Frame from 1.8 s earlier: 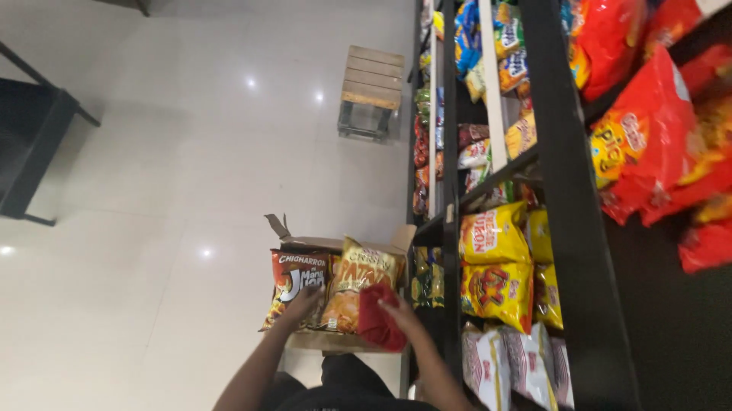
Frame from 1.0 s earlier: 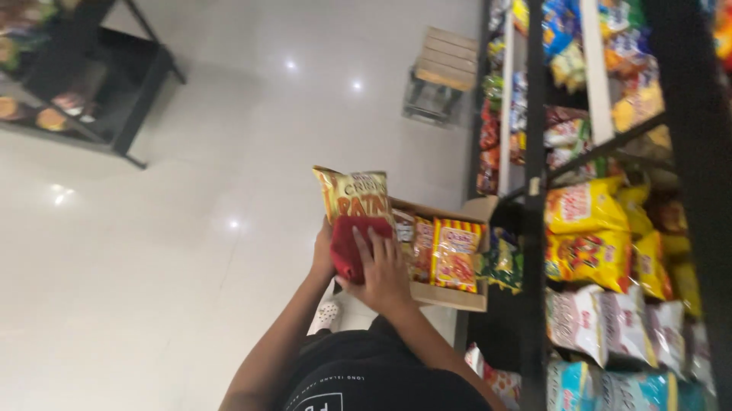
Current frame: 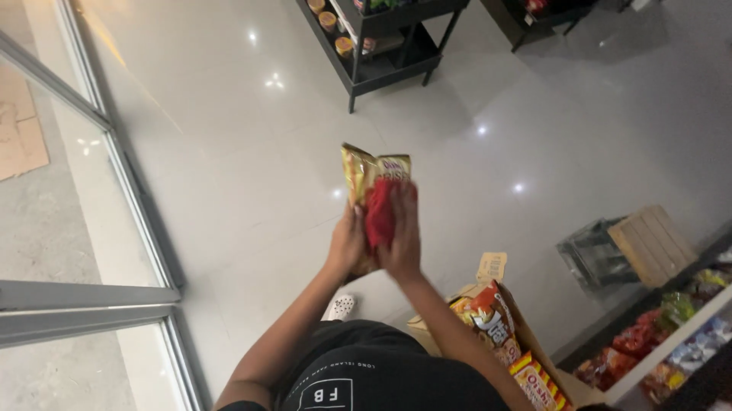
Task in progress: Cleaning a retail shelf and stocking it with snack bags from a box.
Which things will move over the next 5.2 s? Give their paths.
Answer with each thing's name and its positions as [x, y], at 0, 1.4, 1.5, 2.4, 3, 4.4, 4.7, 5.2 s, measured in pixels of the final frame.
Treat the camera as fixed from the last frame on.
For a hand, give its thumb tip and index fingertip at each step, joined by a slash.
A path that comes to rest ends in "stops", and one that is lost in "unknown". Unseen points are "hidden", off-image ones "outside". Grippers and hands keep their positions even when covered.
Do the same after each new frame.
red cloth: [383, 212] [415, 184] [436, 184] [368, 226] [374, 186] [379, 208] [368, 196] [370, 216]
gold Oishi Crispy Patata bag: [372, 203] [394, 242] [396, 238] [364, 221] [359, 229] [354, 257] [355, 244] [391, 281]
left hand: [365, 213]/[361, 201] [387, 240]/[387, 207] [384, 241]/[387, 210] [364, 231]/[365, 214] [358, 230]/[356, 211] [350, 223]/[339, 207] [336, 209]/[347, 217] [382, 236]/[381, 252]
right hand: [376, 222]/[394, 192] [414, 172]/[412, 184] [443, 174]/[436, 179] [365, 239]/[370, 208] [362, 205]/[377, 178] [371, 216]/[376, 192] [368, 227]/[369, 200] [370, 228]/[372, 207]

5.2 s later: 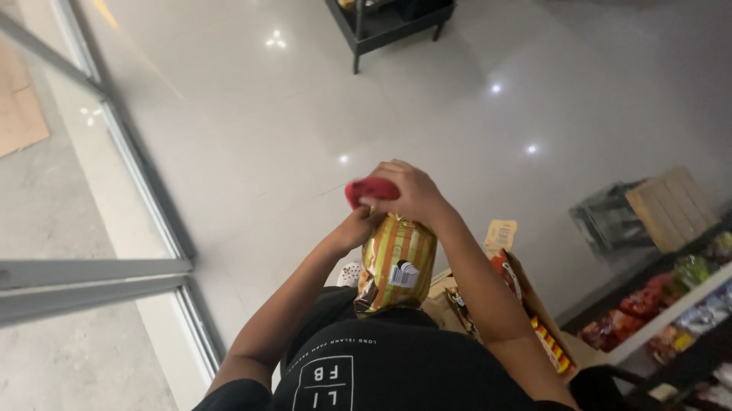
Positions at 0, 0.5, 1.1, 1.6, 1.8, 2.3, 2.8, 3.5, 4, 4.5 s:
red cloth: [372, 191] [460, 187] [505, 383] outside outside outside outside outside outside outside
gold Oishi Crispy Patata bag: [396, 257] [439, 232] [535, 354] outside outside outside outside outside outside outside
left hand: [386, 210]/[386, 226] [438, 263]/[438, 196] [521, 361]/[516, 319] outside outside outside outside outside outside outside
right hand: [373, 204]/[374, 181] [457, 193]/[472, 183] [445, 368]/[506, 369] outside outside outside outside outside outside outside

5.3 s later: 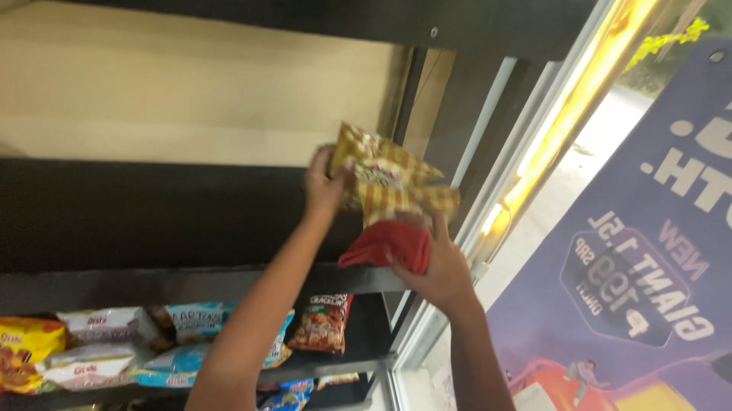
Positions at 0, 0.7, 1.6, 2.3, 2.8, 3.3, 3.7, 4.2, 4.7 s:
red cloth: [387, 245] [393, 281] outside outside outside outside outside outside outside
gold Oishi Crispy Patata bag: [406, 200] [403, 226] hidden hidden hidden [293, 253] hidden hidden hidden
gold Oishi Crispy Patata bag: [368, 163] [390, 184] hidden hidden hidden [272, 228] hidden hidden hidden
left hand: [354, 163]/[340, 148] [364, 211]/[356, 192] outside outside outside outside outside outside outside
right hand: [389, 266]/[403, 209] [384, 288]/[409, 246] outside/[114, 406] outside outside outside outside outside outside

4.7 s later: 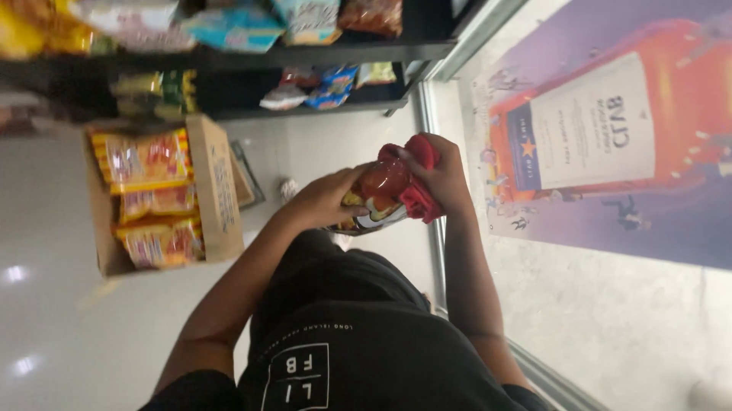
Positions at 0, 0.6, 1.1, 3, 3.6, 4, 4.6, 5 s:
red cloth: [419, 177] [287, 181] [151, 235] [81, 286] [331, 199] [400, 182] [434, 74] outside
brown Mang Juan Chicharron bag: [375, 196] [240, 226] [73, 284] [4, 222] [286, 135] [377, 116] outside outside
left hand: [371, 216]/[371, 170] [241, 193]/[243, 195] [152, 250]/[134, 235] outside/[19, 101] [224, 109]/[220, 91] [346, 123]/[314, 76] outside outside
right hand: [395, 159]/[407, 155] [268, 175]/[284, 160] [119, 221]/[153, 225] [61, 314]/[68, 191] [290, 212]/[301, 178] [379, 163]/[400, 132] [426, 46]/[438, 45] outside

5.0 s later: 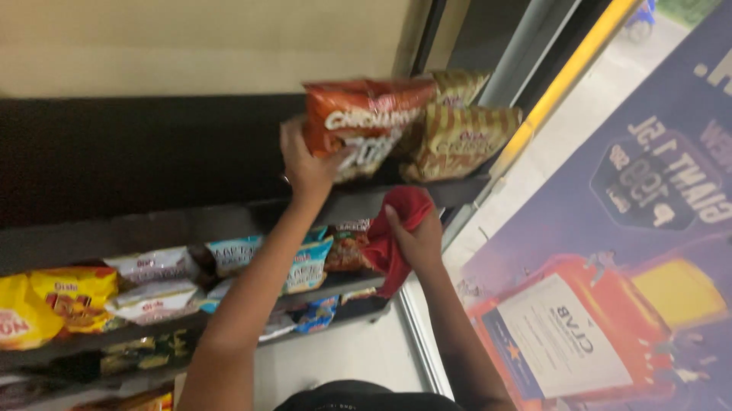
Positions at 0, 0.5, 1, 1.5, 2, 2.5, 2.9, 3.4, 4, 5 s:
red cloth: [397, 234] [375, 231] [414, 257] outside outside outside outside outside outside outside
brown Mang Juan Chicharron bag: [364, 128] [371, 148] [368, 148] hidden hidden hidden hidden hidden hidden hidden
left hand: [359, 152]/[311, 120] [358, 177]/[326, 134] [402, 327]/[382, 274] outside outside outside outside outside outside outside
right hand: [383, 209]/[401, 196] [372, 207]/[388, 190] [418, 268]/[422, 254] outside/[319, 384] outside outside outside outside outside outside

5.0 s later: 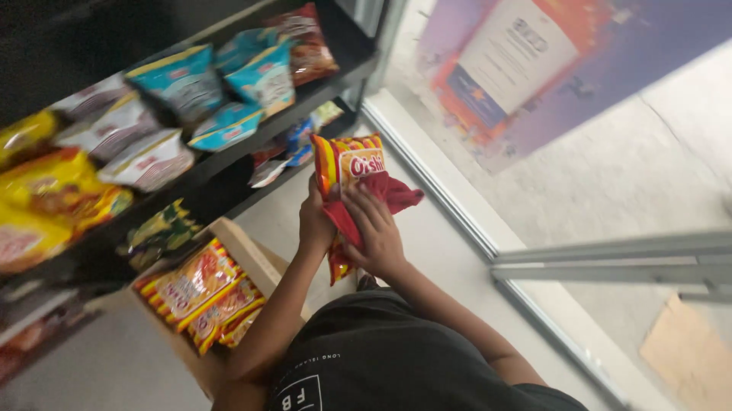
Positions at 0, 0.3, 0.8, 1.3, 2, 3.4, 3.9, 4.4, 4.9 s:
red cloth: [375, 202] [450, 190] [494, 230] [455, 223] [403, 208] [410, 204] [390, 187] [312, 253] [254, 264]
striped Oishi Prawn Crackers bag: [351, 200] [431, 233] [480, 275] [445, 254] [408, 245] [381, 220] [356, 208] [259, 202] [170, 258]
left hand: [340, 189]/[328, 179] [418, 214]/[413, 195] [459, 250]/[466, 220] [425, 225]/[427, 202] [376, 210]/[377, 202] [354, 207]/[353, 202] [313, 193]/[313, 183] [252, 241]/[261, 234] [264, 280]/[209, 273]
right hand: [339, 232]/[344, 195] [430, 188]/[449, 159] [468, 238]/[508, 199] [427, 238]/[460, 193] [374, 227]/[391, 181] [414, 226]/[405, 166] [383, 183]/[389, 168] [308, 258]/[291, 246] [252, 290]/[219, 222]

